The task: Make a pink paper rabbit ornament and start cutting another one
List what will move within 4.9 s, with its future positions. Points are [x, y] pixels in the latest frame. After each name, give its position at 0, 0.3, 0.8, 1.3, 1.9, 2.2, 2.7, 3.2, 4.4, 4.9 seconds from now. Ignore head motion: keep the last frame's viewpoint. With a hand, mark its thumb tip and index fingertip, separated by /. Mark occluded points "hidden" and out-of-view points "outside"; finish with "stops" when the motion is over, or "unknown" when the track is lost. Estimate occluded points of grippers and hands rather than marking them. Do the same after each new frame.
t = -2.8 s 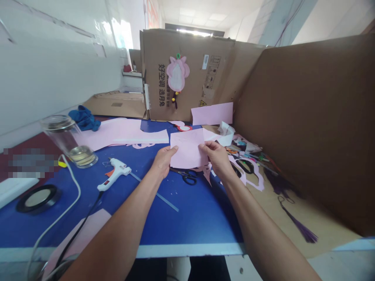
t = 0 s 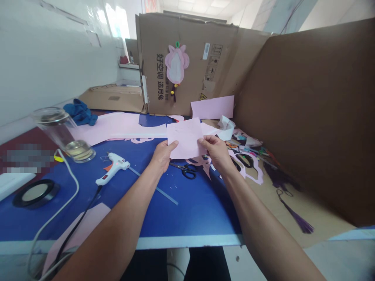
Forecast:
pink paper sheet with pencil outline: [186, 139] [186, 139] [185, 139] [185, 139] [185, 139] [185, 141] [164, 133] [162, 133] [162, 128] [185, 138]
pink paper sheet with white strip: hidden hidden hidden hidden hidden hidden [205, 130] [201, 129] [203, 120] [192, 161]
left hand: [180, 141]/[180, 141] [180, 141]/[180, 141] [179, 141]/[180, 141] [179, 142]/[180, 142] [179, 142]/[180, 141] [178, 142]/[179, 141] [159, 137]/[157, 131] [156, 137]/[154, 132] [155, 134]/[155, 130] [174, 139]/[177, 136]
right hand: [198, 139]/[200, 141] [198, 139]/[200, 140] [198, 140]/[200, 141] [198, 139]/[200, 140] [198, 139]/[200, 140] [197, 141]/[199, 142] [190, 146]/[192, 147] [206, 137]/[207, 130] [217, 116]/[215, 115] [201, 133]/[199, 132]

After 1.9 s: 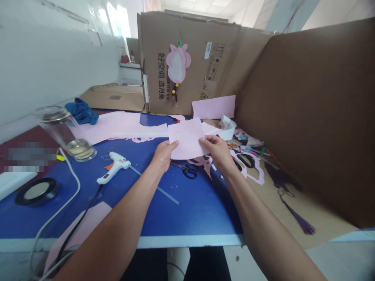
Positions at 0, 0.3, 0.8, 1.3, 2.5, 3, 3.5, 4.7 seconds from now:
pink paper sheet with pencil outline: [186, 139] [186, 140] [166, 132] [162, 130] [155, 124] [183, 136] [166, 126] [170, 137]
pink paper sheet with white strip: hidden hidden [206, 130] [202, 128] [205, 120] [193, 161] [186, 144] [209, 128]
left hand: [180, 141]/[181, 141] [179, 141]/[181, 141] [160, 137]/[158, 131] [157, 137]/[155, 131] [156, 134]/[156, 129] [175, 138]/[178, 135] [161, 135]/[164, 132] [166, 142]/[164, 137]
right hand: [200, 139]/[201, 140] [198, 141]/[200, 142] [191, 146]/[193, 147] [207, 137]/[208, 129] [218, 115]/[217, 114] [203, 132]/[200, 132] [217, 188]/[216, 200] [223, 127]/[222, 133]

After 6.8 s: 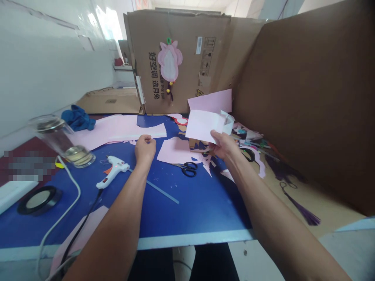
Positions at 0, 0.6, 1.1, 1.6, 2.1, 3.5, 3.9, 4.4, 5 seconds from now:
pink paper sheet with pencil outline: [175, 151] [175, 151] [163, 149] [179, 159] [179, 156] [188, 152] [185, 148] stops
pink paper sheet with white strip: [204, 126] [188, 141] [186, 140] [186, 139] [188, 139] hidden hidden hidden hidden
left hand: [157, 142]/[153, 139] [163, 143]/[159, 140] [167, 147]/[161, 137] [169, 139]/[173, 139] [174, 144]/[176, 134] [179, 144]/[176, 134] [179, 140]/[174, 139] [180, 139]/[178, 140] [184, 143]/[183, 143]
right hand: [208, 132]/[210, 130] [195, 141]/[197, 137] [194, 140]/[196, 137] [195, 140]/[194, 137] [199, 138]/[199, 134] [205, 125]/[197, 134] [193, 141]/[195, 136] [195, 137]/[198, 137] [195, 137]/[199, 135]

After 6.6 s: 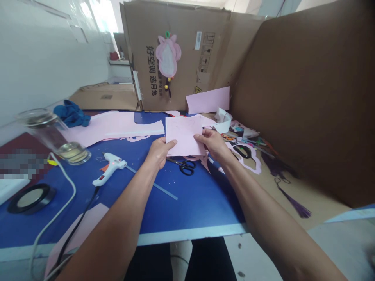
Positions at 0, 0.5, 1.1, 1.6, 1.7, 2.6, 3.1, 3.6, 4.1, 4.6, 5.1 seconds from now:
pink paper sheet with pencil outline: [185, 137] [185, 137] [185, 136] [185, 137] [184, 137] [183, 136] [182, 133] [183, 132] [179, 126] [181, 95] [134, 93]
left hand: [179, 140]/[178, 139] [178, 138]/[176, 139] [178, 138]/[177, 138] [178, 137]/[177, 139] [177, 137]/[177, 139] [176, 135]/[175, 136] [175, 132]/[173, 133] [174, 132]/[173, 134] [168, 128]/[168, 130] [159, 106]/[162, 109] [99, 94]/[105, 94]
right hand: [193, 136]/[198, 137] [194, 134]/[198, 138] [194, 134]/[198, 137] [194, 135]/[197, 137] [193, 136]/[196, 137] [196, 132]/[199, 137] [202, 125]/[197, 132] [201, 128]/[196, 133] [193, 139]/[193, 140] [167, 149]/[167, 153] unknown

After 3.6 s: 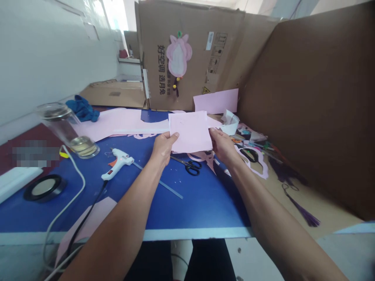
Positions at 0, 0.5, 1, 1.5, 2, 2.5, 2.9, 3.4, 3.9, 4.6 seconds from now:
pink paper sheet with pencil outline: [190, 132] [187, 126] [194, 94] [149, 90] [96, 68] [156, 153] [161, 180] [153, 176] stops
white hot glue gun: [121, 159] [121, 159] [121, 159] [127, 157] [135, 153] [209, 188] [225, 197] [203, 176] [214, 181] [219, 192]
left hand: [182, 131]/[180, 133] [177, 127]/[176, 129] [172, 105]/[174, 108] [116, 90]/[120, 90] [56, 77]/[64, 76] [142, 153]/[143, 154] [148, 178]/[147, 171] [137, 174]/[138, 159] [137, 187]/[144, 184] [142, 195]/[147, 194]
right hand: [209, 128]/[203, 134] [201, 139]/[200, 140] [174, 148]/[174, 152] unknown

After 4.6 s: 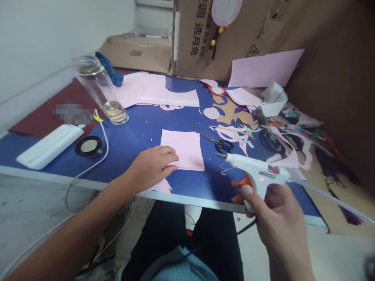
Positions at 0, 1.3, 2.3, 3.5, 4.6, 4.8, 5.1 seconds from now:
white hot glue gun: [258, 173] [202, 175] [207, 174] [212, 175] [212, 163] [209, 160] [215, 160]
left hand: [173, 164]/[177, 164] [172, 162]/[176, 167] [172, 162]/[176, 167] [172, 162]/[176, 167] [174, 174]/[181, 168] stops
right hand: [240, 181]/[246, 178] [199, 189]/[198, 176] [204, 186]/[206, 188] [209, 187]/[210, 182] [201, 170]/[198, 166] [196, 167]/[193, 163] [202, 165]/[201, 163]

